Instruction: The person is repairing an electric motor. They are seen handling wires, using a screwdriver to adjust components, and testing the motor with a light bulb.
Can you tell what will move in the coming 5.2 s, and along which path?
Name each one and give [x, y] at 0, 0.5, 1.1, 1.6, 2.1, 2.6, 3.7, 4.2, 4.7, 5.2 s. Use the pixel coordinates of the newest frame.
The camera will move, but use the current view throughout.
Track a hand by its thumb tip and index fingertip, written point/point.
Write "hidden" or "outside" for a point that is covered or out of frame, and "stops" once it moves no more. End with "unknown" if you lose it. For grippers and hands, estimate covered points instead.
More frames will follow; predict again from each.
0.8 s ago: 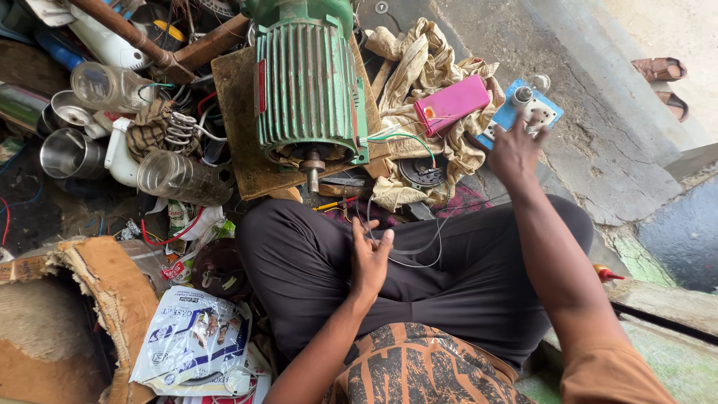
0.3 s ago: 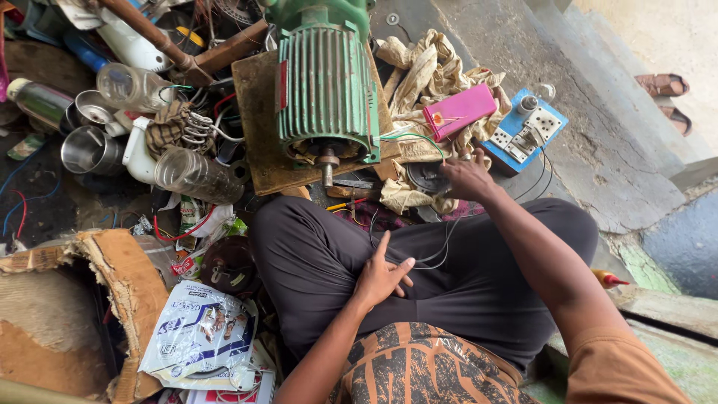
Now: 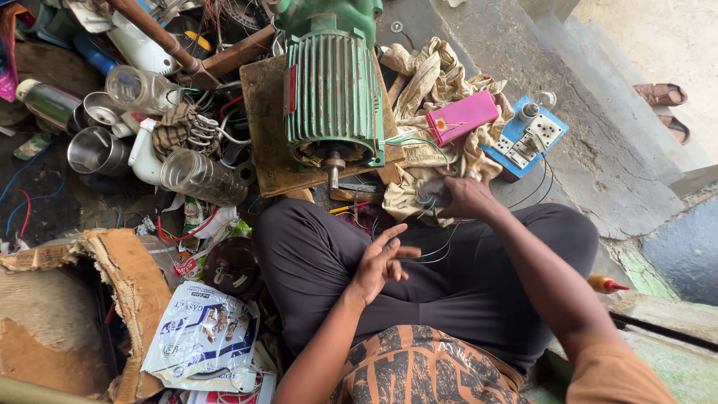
round metal motor end cover: [435, 194] [423, 223] [428, 266] [360, 300] [370, 306] [335, 251] [341, 195] [351, 190] stops
left hand: [393, 238]/[403, 227] [405, 220]/[413, 210] [418, 286]/[402, 235] [363, 327]/[336, 281] [355, 338]/[342, 237] [340, 291]/[300, 200] [367, 207]/[295, 165] [381, 206]/[298, 161] [373, 205]/[298, 161] [374, 206]/[298, 161]
right hand: [440, 215]/[446, 191] [443, 250]/[434, 225] [443, 267]/[492, 276] [391, 297]/[389, 280] [406, 319]/[381, 275] [397, 249]/[388, 219] [391, 158]/[390, 162] [391, 152]/[387, 155] [392, 149]/[395, 156] [392, 148]/[397, 156]

